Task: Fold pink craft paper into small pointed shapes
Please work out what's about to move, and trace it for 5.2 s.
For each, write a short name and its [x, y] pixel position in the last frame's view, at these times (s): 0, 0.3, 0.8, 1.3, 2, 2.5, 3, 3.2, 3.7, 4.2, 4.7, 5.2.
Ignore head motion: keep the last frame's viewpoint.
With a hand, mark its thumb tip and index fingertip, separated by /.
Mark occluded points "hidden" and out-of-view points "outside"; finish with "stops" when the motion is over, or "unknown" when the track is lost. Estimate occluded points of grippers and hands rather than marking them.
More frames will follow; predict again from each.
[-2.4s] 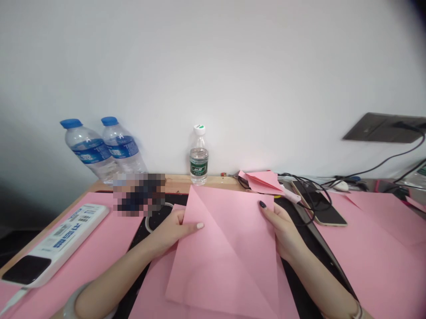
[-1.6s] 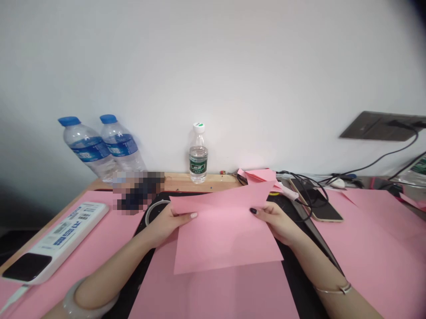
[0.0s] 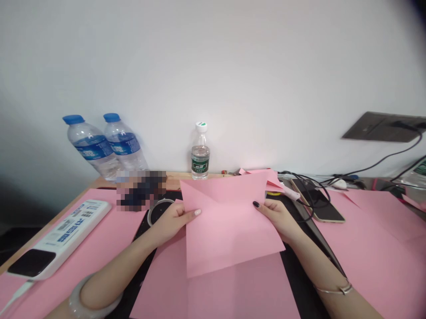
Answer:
square pink craft paper: [228, 222] [229, 220] [229, 220] [226, 223] [224, 220] [223, 219] [223, 219] [223, 219] [222, 219] [222, 216] stops
left hand: [201, 212]/[207, 214] [200, 212]/[207, 209] [195, 209]/[199, 202] [202, 215]/[201, 211] [198, 215]/[195, 193] [197, 214]/[194, 197] [197, 215]/[194, 198] [196, 215]/[195, 198] [196, 212]/[186, 205] [195, 214]/[184, 220] [192, 211]/[182, 221] [192, 212]/[183, 222]
right hand: [256, 203]/[249, 205] [258, 202]/[250, 199] [259, 204]/[253, 197] [254, 208]/[254, 208] [250, 214]/[249, 198] [250, 212]/[251, 196] [250, 210]/[257, 212] stops

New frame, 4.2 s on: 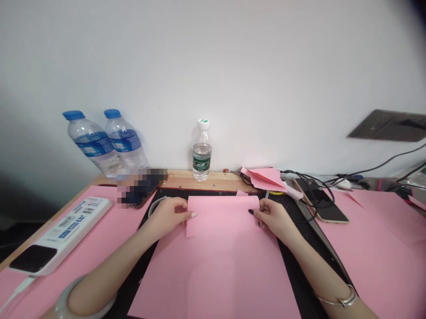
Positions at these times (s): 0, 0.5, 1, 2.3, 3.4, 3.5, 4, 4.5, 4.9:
square pink craft paper: [224, 215] [223, 214] [224, 214] [223, 214] [229, 202] [230, 201] stops
left hand: [196, 213]/[185, 219] [193, 209]/[183, 219] [193, 210]/[184, 220] [192, 211]/[187, 216] [197, 200]/[192, 195] [197, 200]/[196, 199] [199, 201]/[200, 210] [197, 204]/[193, 213] [197, 204]/[200, 206]
right hand: [252, 210]/[258, 213] [252, 208]/[258, 213] [252, 210]/[259, 213] [253, 211]/[259, 214] [260, 199]/[269, 193] [260, 199]/[269, 193] [261, 199]/[260, 202] [256, 204]/[271, 215] [256, 204]/[271, 213]

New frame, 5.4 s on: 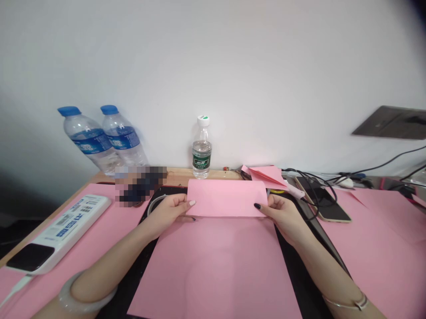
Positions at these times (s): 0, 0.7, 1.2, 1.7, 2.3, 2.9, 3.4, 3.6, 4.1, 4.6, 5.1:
square pink craft paper: [227, 198] [227, 198] [227, 197] [228, 196] [228, 195] [229, 201] [228, 209] [228, 210] [226, 202] [224, 208] [223, 213]
left hand: [197, 201]/[197, 206] [196, 202]/[197, 205] [197, 201]/[197, 203] [198, 201]/[198, 202] [198, 201]/[200, 192] [192, 207]/[191, 208] [189, 211]/[185, 213] [189, 212]/[186, 213] [191, 209]/[183, 199] [191, 217]/[176, 216] [182, 224]/[185, 227]
right hand: [257, 204]/[271, 211] [257, 205]/[272, 211] [258, 206]/[270, 211] [257, 204]/[269, 207] [257, 204]/[260, 200] [254, 212]/[253, 204] [258, 217]/[267, 222] [258, 218]/[267, 223] [255, 213]/[262, 213] [255, 216]/[269, 213] [260, 224]/[266, 223]

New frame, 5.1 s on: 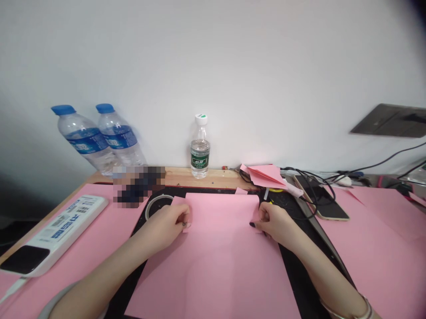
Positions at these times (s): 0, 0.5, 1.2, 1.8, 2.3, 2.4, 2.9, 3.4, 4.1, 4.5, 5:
square pink craft paper: [222, 213] [222, 213] [221, 214] [221, 214] [219, 215] [220, 215] [221, 216] [221, 215] [221, 214] [216, 222] [215, 228]
left hand: [180, 224]/[183, 227] [185, 224]/[193, 229] [205, 244]/[223, 234] [214, 247]/[226, 233] [214, 248]/[226, 231] [213, 248]/[225, 232] [213, 250]/[226, 233] [213, 250]/[226, 234] [212, 248]/[226, 229] [221, 245]/[225, 221] [223, 243]/[220, 212]
right hand: [258, 223]/[265, 222] [257, 222]/[263, 223] [256, 222]/[260, 218] [247, 223]/[230, 221] [230, 223]/[221, 206] [228, 220]/[221, 203] [226, 213]/[223, 196] [247, 208]/[252, 205] [249, 200]/[258, 212] [246, 209]/[257, 219] [243, 217]/[254, 226]

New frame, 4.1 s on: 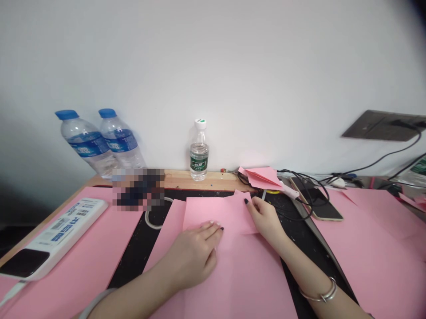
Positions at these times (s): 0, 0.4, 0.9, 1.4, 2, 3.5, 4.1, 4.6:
square pink craft paper: [220, 215] [215, 223] [214, 229] [216, 229] [230, 207] [217, 211] [231, 217] [219, 199]
left hand: [212, 248]/[225, 230] [220, 245]/[224, 222] [222, 243]/[219, 214] [209, 234]/[203, 211] [195, 209]/[196, 191] [191, 196]/[195, 194] [194, 206]/[194, 184] [202, 218]/[211, 210]
right hand: [247, 201]/[256, 213] [244, 210]/[254, 220] [241, 218]/[252, 226] [252, 215]/[262, 222] [259, 198]/[270, 208] [247, 211]/[245, 214] [251, 206]/[241, 202] [249, 212]/[237, 205]

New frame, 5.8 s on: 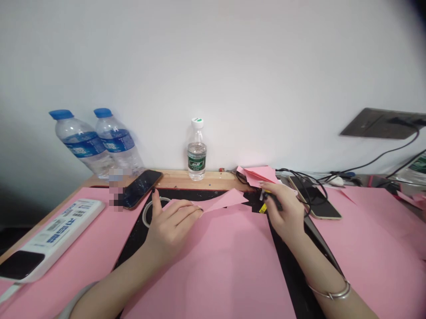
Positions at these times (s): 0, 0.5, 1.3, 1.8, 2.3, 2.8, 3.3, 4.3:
square pink craft paper: [220, 205] [218, 212] [242, 193] [222, 217] [223, 218] [226, 219] [229, 231] [223, 208]
left hand: [191, 217]/[206, 215] [198, 223]/[216, 222] [173, 191]/[178, 190] [181, 191]/[194, 185] [185, 194]/[197, 188] [187, 197]/[189, 182] [193, 210]/[198, 207] [190, 199]/[189, 184]
right hand: [265, 197]/[260, 185] [241, 217]/[233, 217] [276, 189]/[272, 186] [247, 204]/[243, 201] [248, 205]/[244, 203] [251, 203]/[247, 198] [250, 203]/[244, 200] [256, 194]/[257, 188]

